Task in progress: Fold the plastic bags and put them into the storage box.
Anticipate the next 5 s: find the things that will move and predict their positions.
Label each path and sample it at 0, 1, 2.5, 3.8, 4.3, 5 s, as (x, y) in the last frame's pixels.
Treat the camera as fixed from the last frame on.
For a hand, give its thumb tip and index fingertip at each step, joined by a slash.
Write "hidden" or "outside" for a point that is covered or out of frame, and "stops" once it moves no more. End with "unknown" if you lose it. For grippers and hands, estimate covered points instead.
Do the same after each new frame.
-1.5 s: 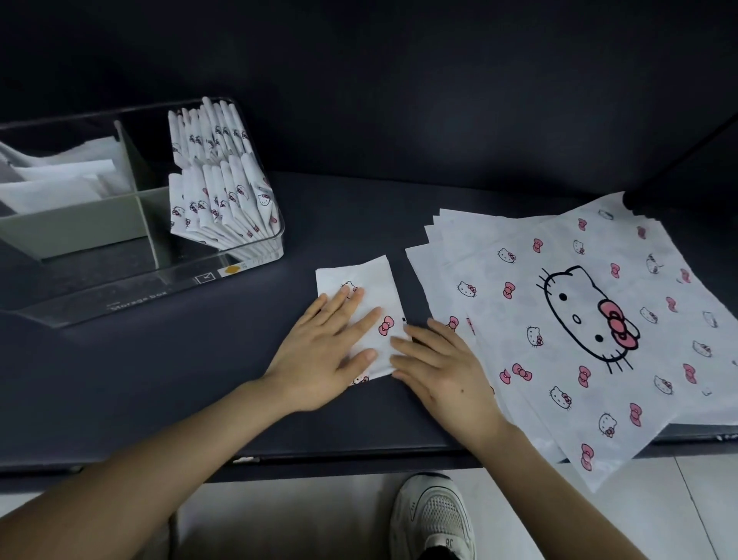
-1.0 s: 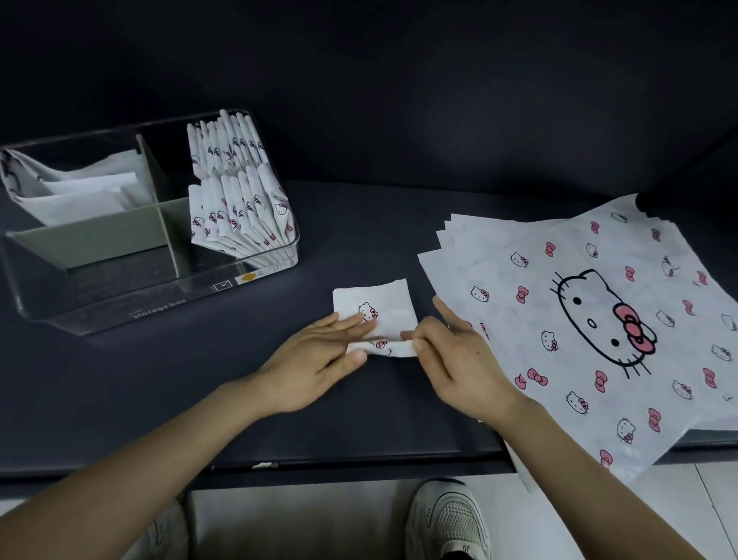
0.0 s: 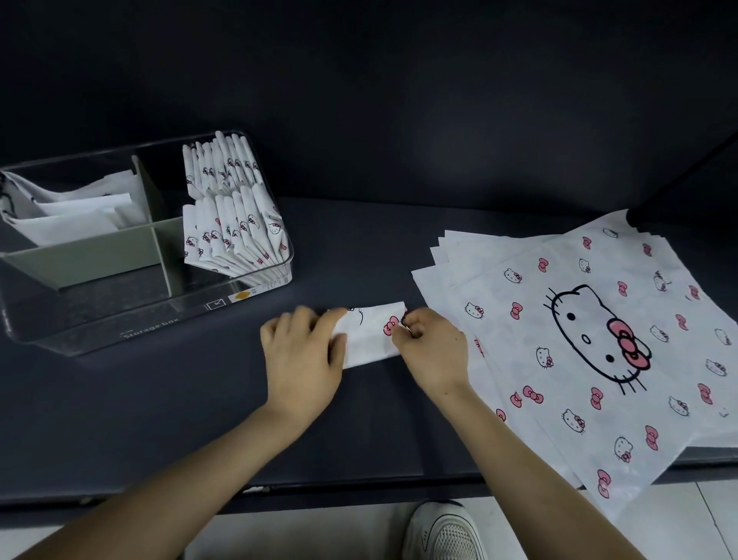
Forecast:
small folded Hello Kitty plastic bag: (369, 335) (372, 334) (168, 167) (44, 216) (33, 208) (101, 213)
bunch of loosely folded white bags: (74, 210) (74, 210) (74, 207) (31, 218) (25, 212) (35, 213)
left hand: (336, 331)/(338, 310) (360, 344)/(353, 319) (69, 208)/(44, 232) outside outside (203, 209)/(214, 193)
right hand: (400, 324)/(407, 334) (387, 318)/(401, 324) (157, 146)/(141, 160) (1, 221)/(21, 203) outside (307, 224)/(293, 200)

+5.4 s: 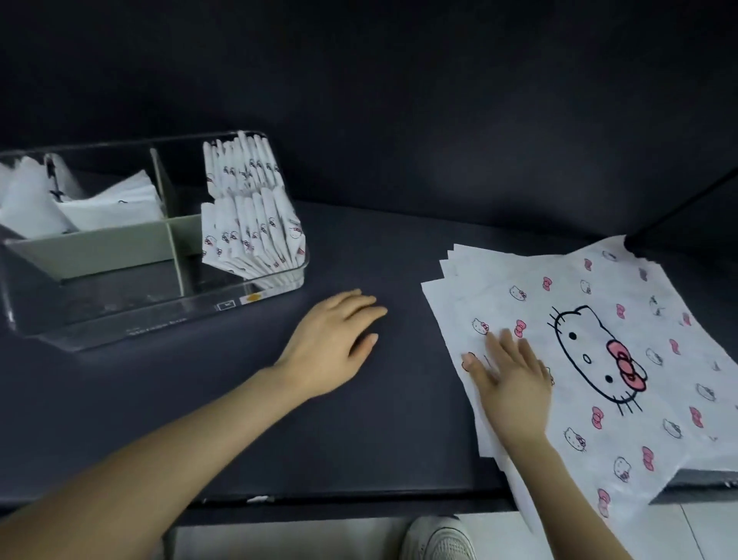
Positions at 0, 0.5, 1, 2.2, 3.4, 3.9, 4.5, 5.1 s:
white Hello Kitty plastic bag: (595, 367) (599, 362) (585, 381) (426, 383) (405, 348) (411, 354) (433, 326) (429, 328)
left hand: (371, 336)/(373, 319) (381, 335)/(379, 315) (431, 339)/(432, 306) (301, 315)/(304, 322) (383, 397)/(366, 338) (384, 397)/(367, 333) (351, 383)/(356, 332) (330, 302)/(333, 318)
right hand: (467, 356)/(480, 355) (493, 351)/(485, 353) (461, 375)/(460, 381) (493, 341)/(491, 348) (388, 388)/(392, 352) (507, 415)/(523, 369) (500, 354)/(499, 368) (502, 352)/(539, 364)

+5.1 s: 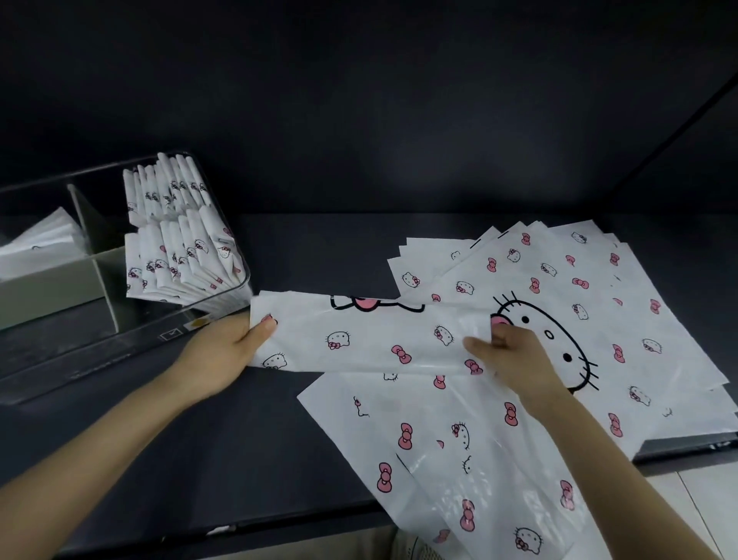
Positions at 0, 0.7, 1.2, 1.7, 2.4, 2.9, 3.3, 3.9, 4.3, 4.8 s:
white Hello Kitty plastic bag: (371, 333) (367, 330) (371, 327) (371, 331) (371, 332) (362, 351) (350, 312) (344, 320) (344, 324) (344, 329)
left hand: (277, 316)/(287, 331) (331, 341)/(329, 316) (361, 347)/(349, 301) (364, 348)/(350, 297) (364, 351)/(355, 296) (384, 436)/(398, 372) (338, 344)/(364, 358) (331, 355)/(333, 338) (327, 374)/(309, 326) (338, 344)/(341, 320)
right hand: (465, 343)/(501, 351) (465, 333)/(494, 343) (413, 327)/(433, 287) (466, 330)/(472, 300) (444, 337)/(445, 308) (431, 406)/(426, 399) (411, 317)/(411, 294) (368, 341)/(401, 364) (385, 347)/(404, 354) (384, 344)/(405, 352)

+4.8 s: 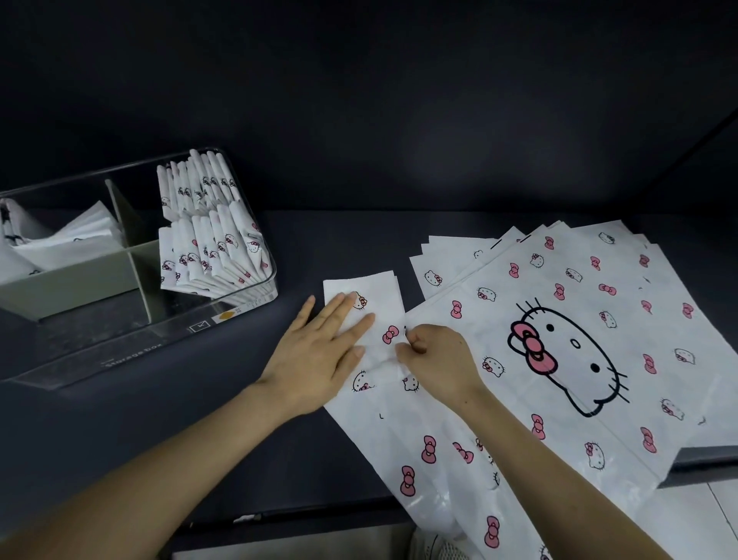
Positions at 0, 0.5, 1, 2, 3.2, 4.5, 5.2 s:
small folded Hello Kitty plastic bag: (72, 240) (72, 240) (72, 240) (72, 240) (72, 240) (72, 240) (87, 237)
white Hello Kitty plastic bag: (367, 326) (366, 326) (365, 324) (362, 304) (362, 308) (205, 279) (111, 165)
bunch of loosely folded white bags: (14, 245) (14, 245) (14, 245) (14, 245) (14, 245) (14, 245) (48, 224)
left hand: (360, 340)/(363, 317) (374, 358)/(375, 305) (352, 372)/(358, 340) (333, 301)/(318, 280) (333, 295)/(340, 283) (169, 204)/(169, 234) (73, 243)/(55, 262)
right hand: (406, 342)/(428, 350) (393, 377)/(394, 355) (405, 348)/(400, 342) (395, 290)/(411, 306) unknown

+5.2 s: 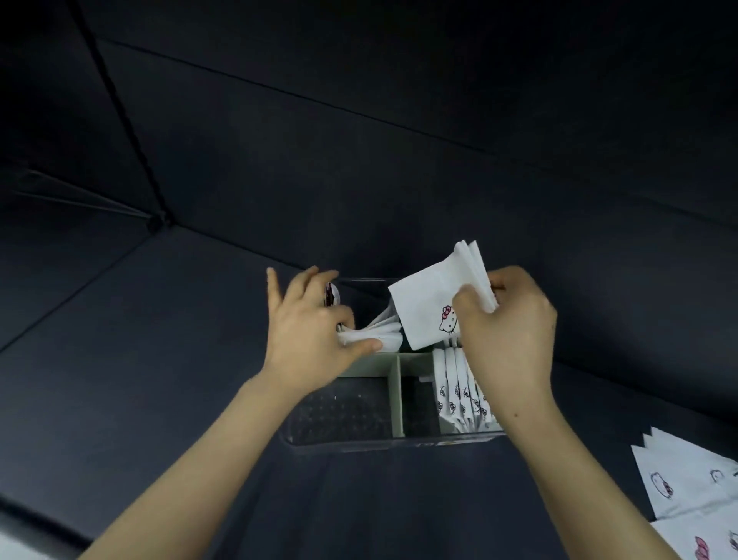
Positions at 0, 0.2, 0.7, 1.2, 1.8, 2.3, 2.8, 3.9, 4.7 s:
small folded Hello Kitty plastic bag: (371, 333) (356, 317) (321, 315) (311, 315) (331, 315) (352, 307) stops
white Hello Kitty plastic bag: (441, 298) (445, 292) (354, 308) (323, 314) (349, 315) (373, 331) stops
white Hello Kitty plastic bag: outside outside outside outside outside outside outside (669, 542) (632, 548)
bunch of loosely folded white bags: (330, 300) (320, 298) (302, 306) (301, 311) (305, 312) (305, 320) (305, 320) hidden hidden
left hand: (378, 345)/(345, 346) (352, 316)/(326, 336) (321, 309)/(295, 279) (308, 333)/(303, 288) (304, 303)/(305, 272) (524, 435)/(536, 418) outside/(604, 557) (538, 455)/(532, 478) (558, 536)/(532, 492)
right hand: (468, 288)/(468, 288) (473, 284)/(473, 284) (361, 298)/(364, 292) (318, 311)/(329, 294) (326, 330)/(339, 302) (616, 491)/(601, 467) outside outside outside

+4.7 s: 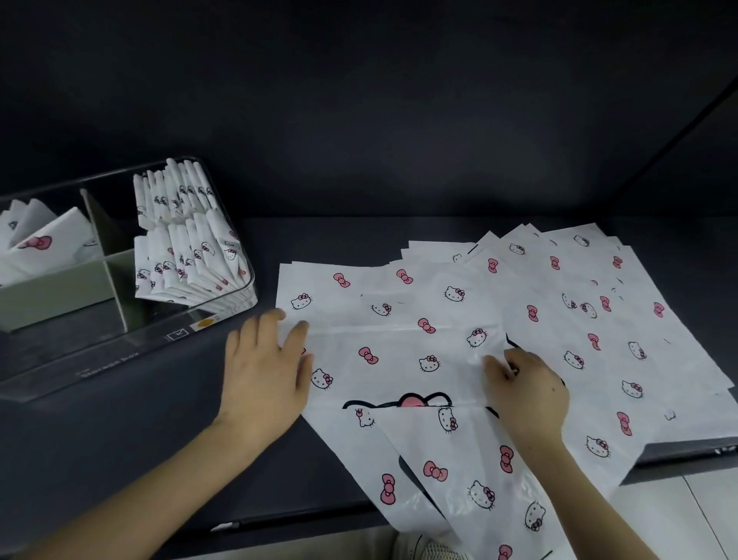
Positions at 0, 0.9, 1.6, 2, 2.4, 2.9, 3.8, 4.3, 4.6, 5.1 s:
white Hello Kitty plastic bag: (394, 337) (392, 343) (400, 343) (402, 328) (406, 312) (392, 328) (386, 330) (388, 330) (390, 332) (384, 334)
left hand: (305, 353)/(294, 331) (359, 395)/(348, 340) (360, 395)/(349, 337) (323, 400)/(333, 335) (300, 314)/(309, 328) (288, 316)/(288, 327) (354, 346)/(331, 305) stops
right hand: (499, 369)/(519, 381) (485, 371)/(505, 346) (504, 401)/(500, 356) (480, 366)/(473, 371) (498, 355)/(509, 357) (480, 315)/(495, 339) (472, 315)/(508, 328) (384, 334)/(377, 307) (460, 340)/(459, 302) (467, 322)/(479, 294)

